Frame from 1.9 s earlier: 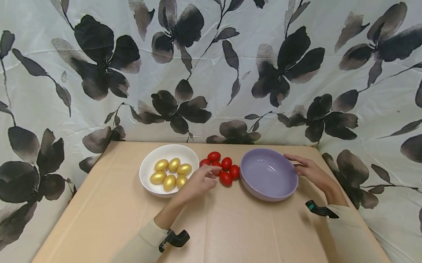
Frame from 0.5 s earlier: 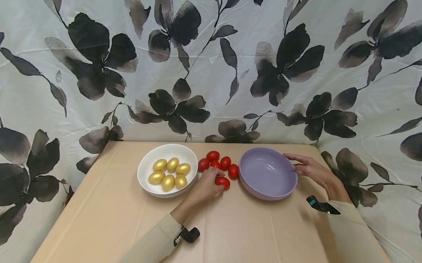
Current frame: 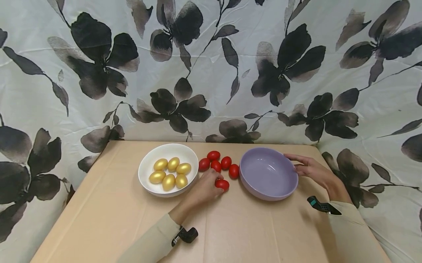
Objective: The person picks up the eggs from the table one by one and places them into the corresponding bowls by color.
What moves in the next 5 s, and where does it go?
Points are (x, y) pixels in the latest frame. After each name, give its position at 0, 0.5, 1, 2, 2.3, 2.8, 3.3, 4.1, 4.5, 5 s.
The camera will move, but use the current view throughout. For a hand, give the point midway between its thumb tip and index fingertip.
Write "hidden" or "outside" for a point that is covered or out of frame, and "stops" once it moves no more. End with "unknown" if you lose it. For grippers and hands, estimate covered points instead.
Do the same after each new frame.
red egg: (222, 185) (224, 181) (234, 172) (253, 170) (258, 172) (260, 172) (263, 175) (260, 184) (258, 181) (256, 179)
left hand: (222, 186) (226, 182) (236, 173) (256, 170) (260, 173) (263, 174) (265, 177) (261, 186) (262, 174) (243, 157)

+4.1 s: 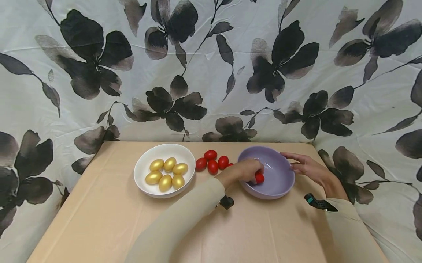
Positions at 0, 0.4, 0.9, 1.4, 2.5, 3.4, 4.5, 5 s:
red egg: (210, 155) (210, 155) (210, 155) (210, 155) (212, 156) (212, 150) (222, 153) (231, 158)
left hand: (259, 180) (259, 169) (240, 152) (223, 146) (211, 156) (212, 150) (224, 154) (234, 159)

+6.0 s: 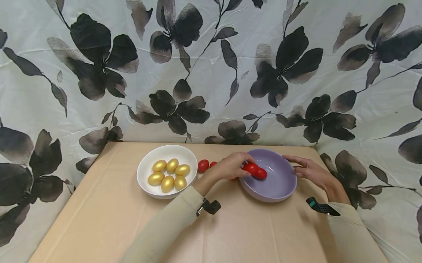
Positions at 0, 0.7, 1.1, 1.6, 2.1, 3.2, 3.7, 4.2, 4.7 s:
red egg: (251, 169) (255, 172) (256, 175) (259, 180) (259, 183) (259, 179) stops
left hand: (252, 170) (258, 174) (260, 178) (260, 182) (261, 185) (254, 163) (242, 159) (234, 160) (231, 161)

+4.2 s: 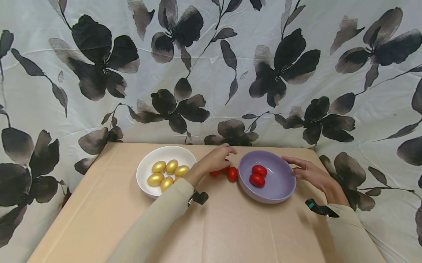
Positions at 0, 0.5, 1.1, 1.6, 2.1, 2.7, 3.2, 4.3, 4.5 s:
red egg: (225, 169) (225, 169) (225, 169) (225, 169) (226, 163) (226, 161) (226, 156) (235, 158) (237, 159)

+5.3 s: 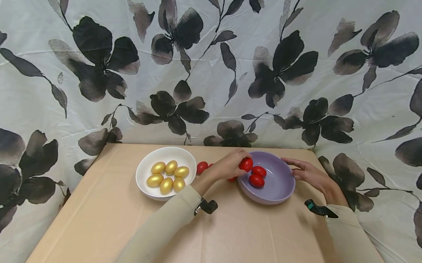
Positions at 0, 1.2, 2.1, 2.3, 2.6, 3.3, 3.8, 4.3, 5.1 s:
red egg: (245, 164) (256, 176) (259, 181) (260, 183) (259, 183) (258, 189) stops
left hand: (248, 166) (258, 180) (261, 185) (261, 186) (261, 187) (255, 177) (239, 165) (226, 163) (217, 170)

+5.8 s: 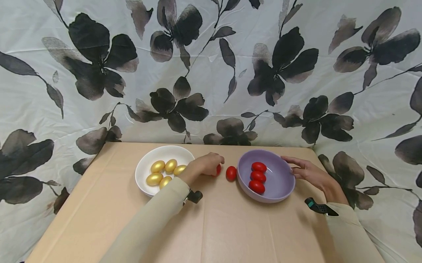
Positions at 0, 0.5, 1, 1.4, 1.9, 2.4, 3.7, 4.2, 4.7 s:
red egg: (217, 169) (220, 170) (220, 167) (219, 162) (223, 157) (225, 157) (243, 161) (247, 163) (251, 168)
left hand: (218, 169) (217, 172) (220, 168) (220, 164) (222, 158) (225, 158) (246, 164) (249, 167) (252, 170)

